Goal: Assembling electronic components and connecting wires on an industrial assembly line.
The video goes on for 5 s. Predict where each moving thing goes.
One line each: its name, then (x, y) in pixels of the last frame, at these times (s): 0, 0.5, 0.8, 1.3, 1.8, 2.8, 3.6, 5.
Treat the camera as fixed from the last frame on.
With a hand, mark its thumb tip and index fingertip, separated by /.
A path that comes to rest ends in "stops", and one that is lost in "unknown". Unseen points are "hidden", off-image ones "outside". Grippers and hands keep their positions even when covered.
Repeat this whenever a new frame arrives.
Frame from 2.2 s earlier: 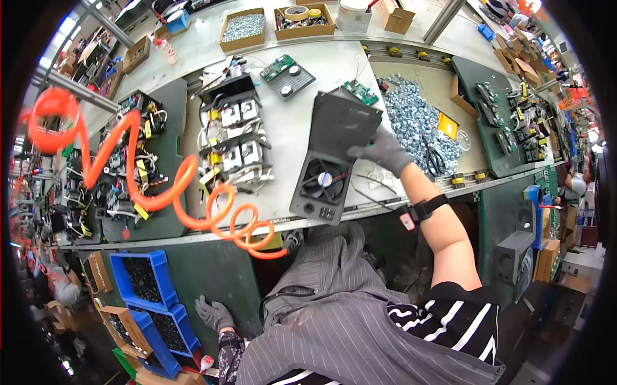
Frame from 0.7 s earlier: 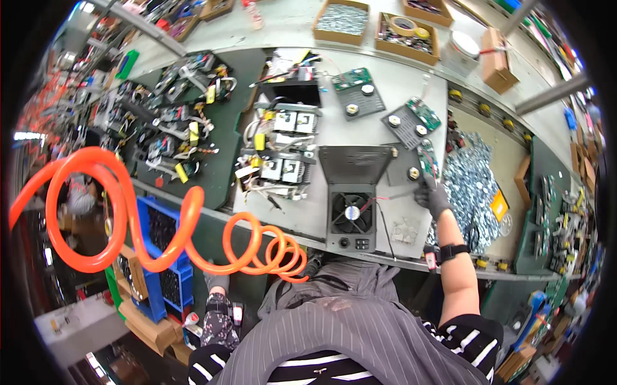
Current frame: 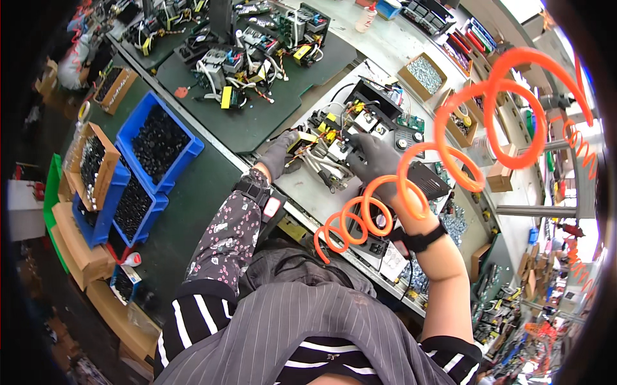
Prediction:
power board assembly with heatsinks and yellow transformer: (323, 161) (323, 154) (303, 131) (309, 141) (312, 143) (326, 143) (326, 147) (325, 156)
left hand: (296, 134)/(299, 136) (309, 135)/(304, 136) (332, 169)/(323, 139) (327, 192)/(340, 186) (310, 129)/(312, 109) (313, 127)/(313, 119) (315, 127)/(309, 121) (320, 156)/(316, 123)
right hand: (352, 158)/(357, 140) (336, 141)/(342, 129) (338, 154)/(336, 135) (320, 154)/(340, 118) (329, 142)/(332, 126) (351, 123)/(350, 126) (348, 147)/(352, 146) (336, 165)/(335, 162)

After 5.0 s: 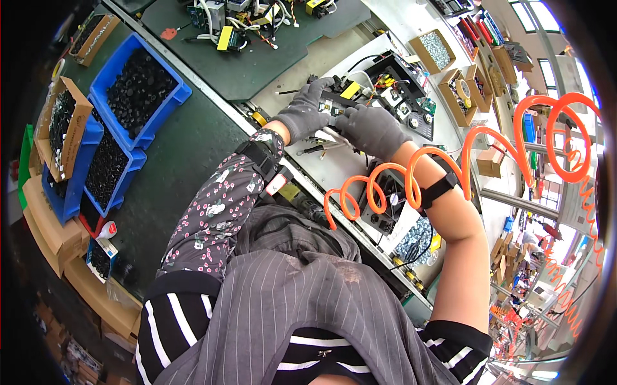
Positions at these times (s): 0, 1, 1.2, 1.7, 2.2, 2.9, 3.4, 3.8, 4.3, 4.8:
black metal housing with cooling fan: (393, 195) (393, 195) (393, 195) (393, 195) (393, 195) (393, 195) (393, 195) (393, 195) (393, 195) (413, 216)
power board assembly with heatsinks and yellow transformer: (335, 117) (354, 136) (354, 138) (353, 140) (362, 144) (365, 141) (367, 139) (371, 141) (371, 144) (364, 148)
left hand: (330, 117)/(329, 80) (345, 137)/(350, 106) (346, 138)/(351, 108) (344, 140)/(349, 110) (352, 143)/(357, 114) (351, 138)/(356, 112) (352, 137)/(355, 113) unknown
right hand: (348, 129)/(347, 125) (372, 134)/(369, 126) (373, 146)/(374, 140) (383, 135)/(381, 137) (383, 141)/(391, 138) (390, 138)/(398, 137) (390, 151)/(384, 153) (382, 146)/(390, 154) (387, 154)/(390, 156) (437, 189)/(452, 171)

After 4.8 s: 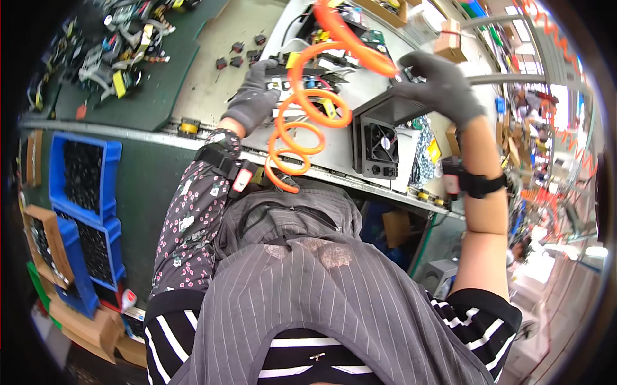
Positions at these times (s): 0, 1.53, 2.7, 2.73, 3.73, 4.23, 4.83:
black metal housing with cooling fan: (382, 133) (420, 145) stops
power board assembly with heatsinks and yellow transformer: (301, 93) (289, 116) stops
power board assembly with heatsinks and yellow transformer: hidden (335, 58) (328, 47) (329, 47) (301, 25) (297, 59) (305, 57)
left hand: (279, 90)/(272, 62) (258, 110)/(261, 78) (251, 67)/(250, 63) (252, 63)/(251, 60) (285, 11)/(277, 6) (288, 44)/(275, 31) (289, 50)/(285, 17)
right hand: (396, 94)/(402, 68) (337, 61)/(339, 29) (328, 38)/(330, 37) (331, 40)/(333, 39) (358, 51)/(354, 46) (336, 89)/(329, 80) (323, 49)/(326, 39)

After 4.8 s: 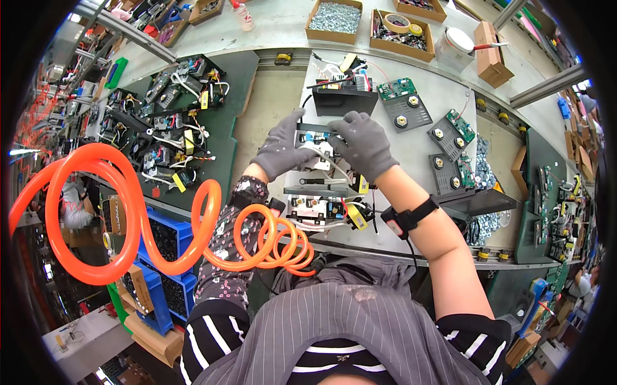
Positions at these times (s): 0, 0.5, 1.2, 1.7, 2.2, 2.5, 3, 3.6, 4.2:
power board assembly with heatsinks and yellow transformer: (323, 151) (320, 146) (338, 130) (341, 130) (330, 145) stops
left hand: (310, 145)/(299, 109) (307, 123)/(307, 115) (316, 117)/(313, 111) (320, 119)/(317, 113) (322, 132)/(312, 115) (318, 128)/(325, 112) (322, 139)/(315, 129) (324, 140)/(327, 131) (328, 138)/(330, 125)
right hand: (337, 140)/(337, 128) (333, 135)/(332, 131) (341, 123)/(346, 121) (336, 125)/(339, 114) (348, 145)/(357, 135) (347, 147)/(354, 136) (346, 146)/(351, 138) stops

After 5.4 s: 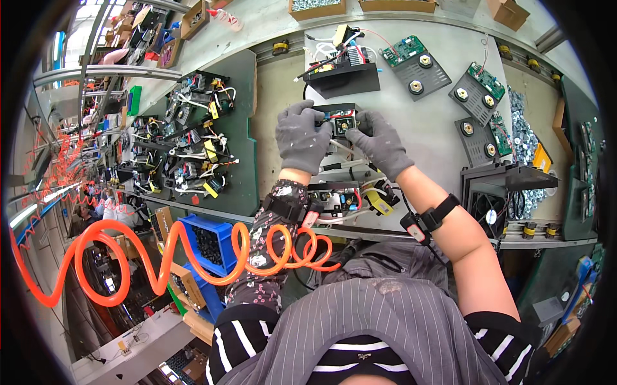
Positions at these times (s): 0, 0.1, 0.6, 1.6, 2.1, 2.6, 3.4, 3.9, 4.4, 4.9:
power board assembly with heatsinks and yellow transformer: (338, 132) (338, 131) (337, 132) (337, 130) (334, 132) (327, 133) (329, 133) (327, 134) (326, 135) (328, 139)
left hand: (327, 124)/(319, 117) (327, 125)/(320, 116) (324, 119)/(321, 114) (328, 126)/(318, 118) (332, 128)/(324, 128) (323, 110)/(320, 105) (322, 112)/(316, 109) stops
right hand: (351, 133)/(357, 122) (349, 133)/(356, 122) (343, 133)/(355, 120) (335, 142)/(353, 98) (328, 140)/(342, 109) (346, 141)/(349, 113) (342, 120)/(347, 116) (340, 122)/(339, 122) (335, 122)/(347, 116) (341, 126)/(346, 123)

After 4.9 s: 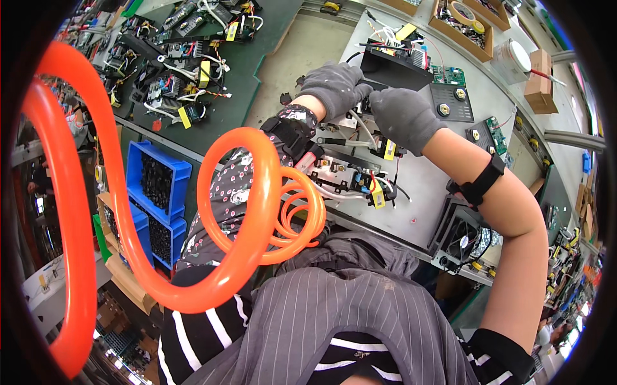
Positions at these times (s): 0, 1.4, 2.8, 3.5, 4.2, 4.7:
left hand: (367, 86)/(355, 80) (340, 95)/(325, 93) (357, 107)/(341, 105) (351, 90)/(348, 83) stops
right hand: (381, 108)/(384, 108) (372, 96)/(368, 81) (363, 102)/(344, 80) (368, 106)/(371, 104) (360, 86)/(362, 81) (375, 90)/(376, 85)

